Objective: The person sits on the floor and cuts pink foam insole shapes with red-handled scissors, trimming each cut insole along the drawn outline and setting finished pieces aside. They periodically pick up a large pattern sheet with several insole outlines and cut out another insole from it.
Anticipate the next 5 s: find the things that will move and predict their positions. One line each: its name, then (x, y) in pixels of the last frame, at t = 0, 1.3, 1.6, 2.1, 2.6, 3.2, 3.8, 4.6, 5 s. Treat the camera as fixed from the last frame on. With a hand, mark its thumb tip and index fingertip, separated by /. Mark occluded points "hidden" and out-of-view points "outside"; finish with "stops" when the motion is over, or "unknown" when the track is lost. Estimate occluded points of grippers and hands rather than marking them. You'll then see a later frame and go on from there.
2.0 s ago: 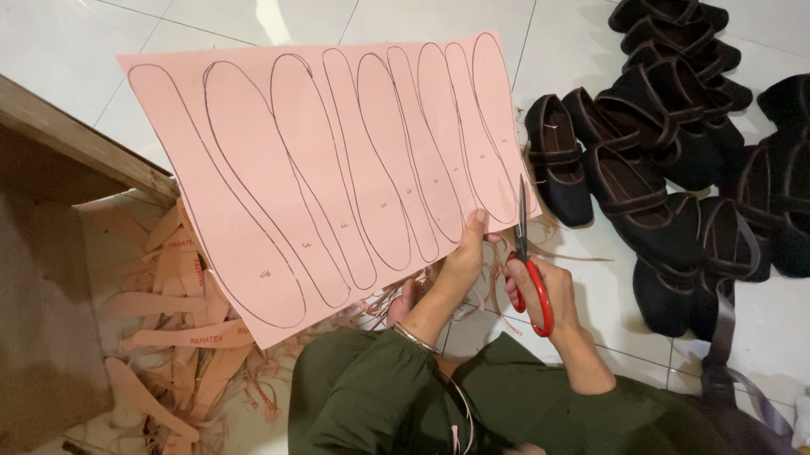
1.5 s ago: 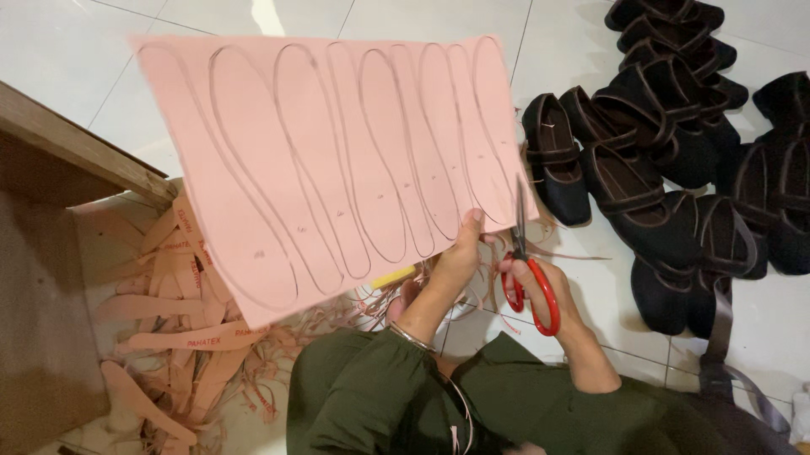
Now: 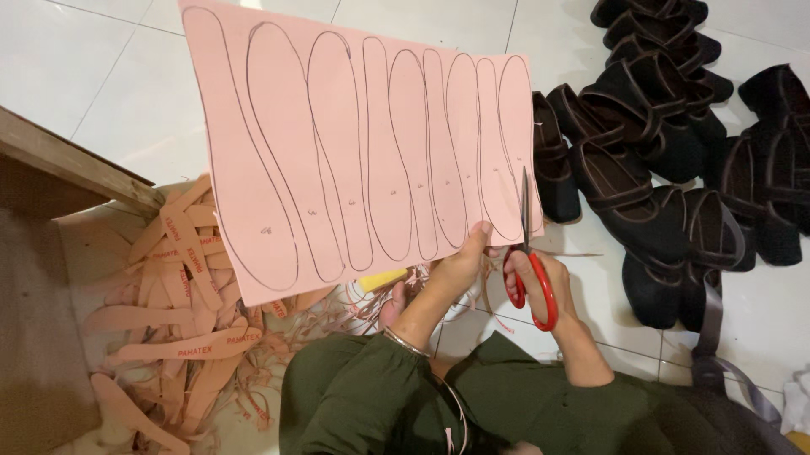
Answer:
red-handled scissors: (526, 253) (535, 250) (535, 252) (548, 248) (545, 248) (554, 244) (560, 241) (573, 239) (577, 236)
large pink pattern sheet: (377, 158) (400, 142) (399, 144) (416, 146) (414, 149) (421, 158) (430, 165) (449, 180) (452, 182)
left hand: (483, 226)/(493, 241) (494, 238)/(498, 254) (494, 240)/(497, 257) (500, 248)/(506, 257) (501, 252)/(507, 255) (508, 258)/(516, 255) (511, 271)/(518, 267) (496, 267)/(498, 276) (501, 270)/(502, 284)
right hand: (516, 253)/(511, 273) (530, 250)/(513, 270) (527, 253)/(519, 276) (544, 249)/(517, 262) (538, 249)/(521, 277) (548, 244)/(526, 274) (556, 243)/(526, 250) (579, 238)/(536, 233) (581, 239)/(540, 232)

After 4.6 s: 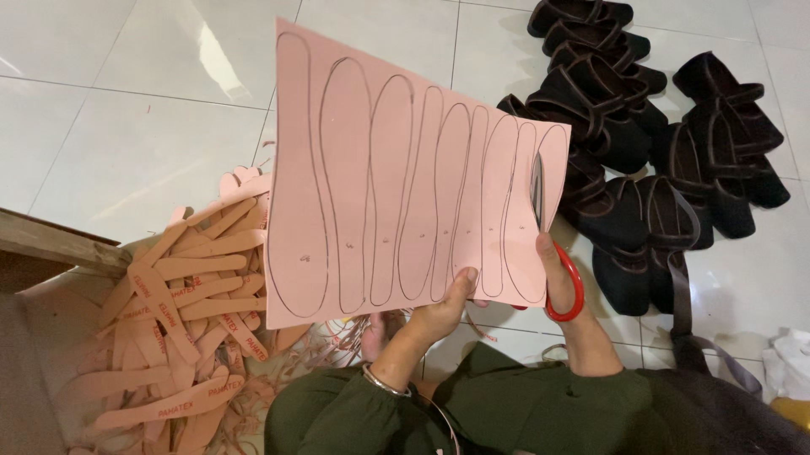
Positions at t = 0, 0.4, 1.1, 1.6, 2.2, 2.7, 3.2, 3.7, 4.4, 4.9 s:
red-handled scissors: (542, 236) (544, 233) (546, 235) (538, 214) (537, 195) (534, 192) (542, 195) (554, 192) (559, 192) (567, 213)
large pink pattern sheet: (415, 196) (418, 198) (420, 204) (411, 215) (411, 219) (412, 228) (417, 238) (428, 245) (429, 250) (435, 253)
left hand: (472, 274)/(476, 283) (477, 277)/(481, 290) (464, 268)/(475, 261) (478, 284)/(485, 288) (481, 287)/(491, 293) (488, 293)/(497, 302) (495, 304)/(501, 307) (502, 312)/(508, 322) (504, 320)/(514, 322) (505, 325)/(513, 329)
right hand: (546, 236)/(507, 236) (548, 236)/(511, 234) (549, 247)/(515, 242) (525, 236)/(515, 224) (513, 228)/(503, 226) (511, 222)/(501, 222) (512, 220)/(501, 221) (516, 225)/(504, 229) (524, 226)/(509, 233) (529, 229)/(513, 238)

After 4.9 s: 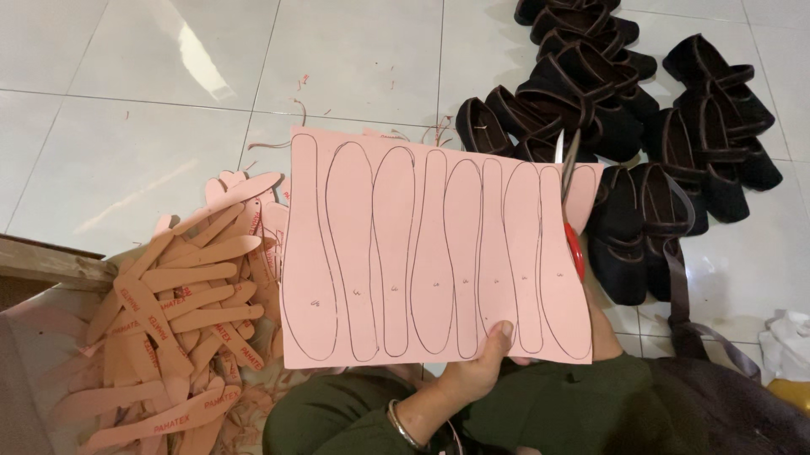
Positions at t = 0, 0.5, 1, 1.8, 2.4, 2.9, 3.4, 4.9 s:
red-handled scissors: (566, 207) (548, 218) (579, 218) (524, 229) (505, 236) (510, 234) (488, 245) (480, 256)
large pink pattern sheet: (433, 254) (336, 200) (272, 230) (283, 264) stops
pink insole cutout: hidden (529, 233) (534, 235) (501, 230) (441, 201) (457, 192) (387, 188) (384, 200)
left hand: (507, 325)/(515, 328) (433, 246)/(435, 241) (358, 219)/(361, 214) (439, 233)/(435, 222) (449, 222)/(440, 236) (471, 245)/(460, 215) (440, 225)/(406, 197) (452, 229)/(408, 204)
right hand: (527, 225)/(511, 234) (531, 227)/(529, 249) (552, 228)/(566, 241) (499, 248)/(509, 241) (481, 261)/(492, 255) (484, 253)/(495, 247) (479, 259)/(470, 259) (473, 264)/(469, 278)

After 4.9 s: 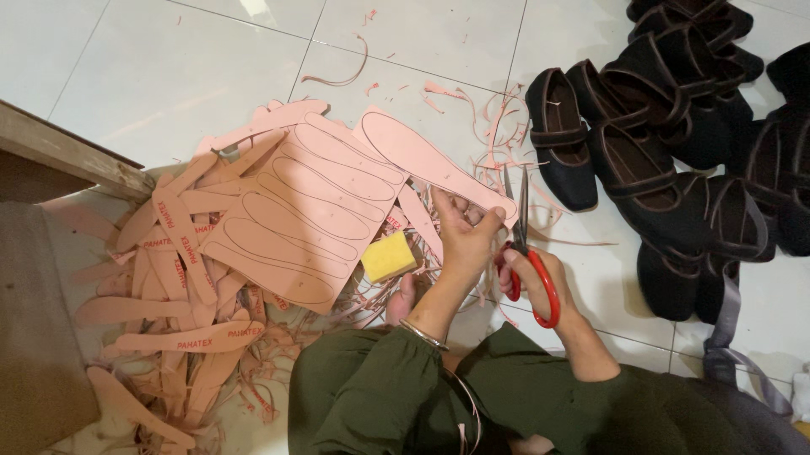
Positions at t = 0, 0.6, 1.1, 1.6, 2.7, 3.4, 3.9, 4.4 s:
red-handled scissors: (521, 245) (521, 247) (521, 246) (520, 247) (546, 238) (527, 257) stops
pink insole cutout: (433, 166) (435, 154) (441, 156) (440, 154) (510, 207) (488, 187) (485, 191) (483, 193)
left hand: (500, 210)/(458, 175) (494, 205)/(458, 164) (500, 208)/(470, 173) (495, 208)/(465, 169) (507, 223)/(497, 191) (490, 203)/(473, 175) (488, 203)/(474, 183) (487, 206)/(473, 186)
right hand: (512, 253)/(503, 266) (509, 256)/(505, 275) (515, 251)/(502, 268) (514, 256)/(507, 279) (523, 261)/(521, 249) (517, 285)/(500, 272) (505, 277)/(512, 286) (500, 274)/(500, 279)

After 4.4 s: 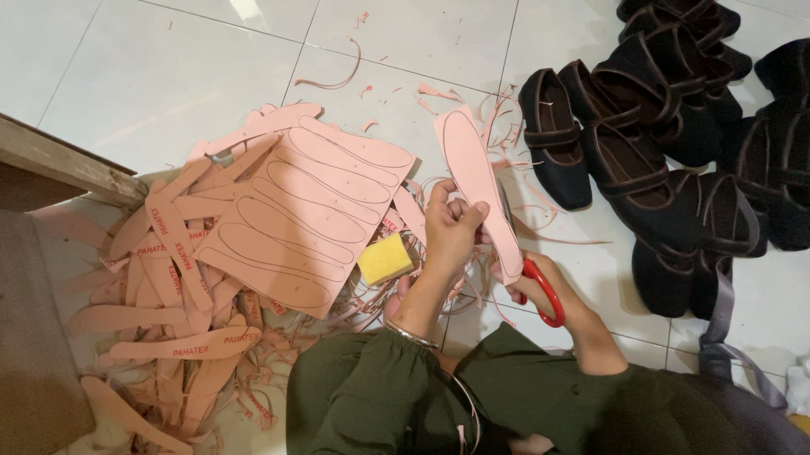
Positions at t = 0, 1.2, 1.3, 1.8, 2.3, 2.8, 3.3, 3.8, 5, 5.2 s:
red-handled scissors: (523, 258) (525, 264) (522, 266) (516, 270) (519, 276) (521, 279) (513, 276) (513, 266) (521, 264) (520, 259)
pink insole cutout: (480, 191) (484, 192) (483, 193) (477, 199) (483, 204) (487, 210) (477, 210) (486, 218) (498, 230) (497, 231)
left hand: (485, 203)/(470, 183) (489, 208)/(476, 188) (482, 211)/(473, 193) (482, 203)/(467, 207) (490, 209)/(477, 215) (493, 214)/(485, 208) (478, 200)/(474, 211) (486, 202)/(483, 210) (498, 214)/(497, 207) (499, 215)/(500, 214)

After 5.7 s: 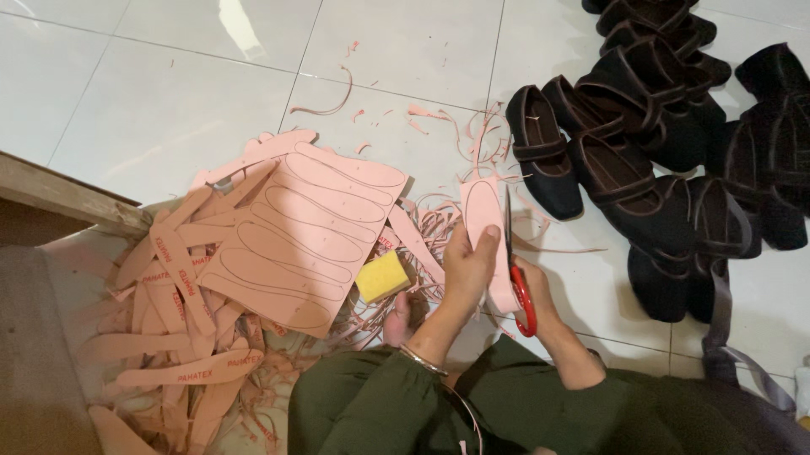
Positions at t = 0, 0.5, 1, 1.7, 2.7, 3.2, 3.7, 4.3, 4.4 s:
red-handled scissors: (514, 265) (476, 278) (473, 277) (509, 284) (526, 274) stops
pink insole cutout: (490, 241) (462, 256) (460, 259) (497, 259) (514, 264) (517, 265) stops
left hand: (491, 231)/(491, 230) (461, 220)/(462, 223) (457, 227)/(460, 226) (493, 231)/(492, 230) (515, 232)/(514, 227) (521, 235)/(523, 232) stops
right hand: (503, 277)/(499, 271) (483, 280)/(474, 289) (477, 288)/(475, 285) (505, 284)/(500, 285) (509, 283)/(508, 287) (514, 281)/(508, 275) stops

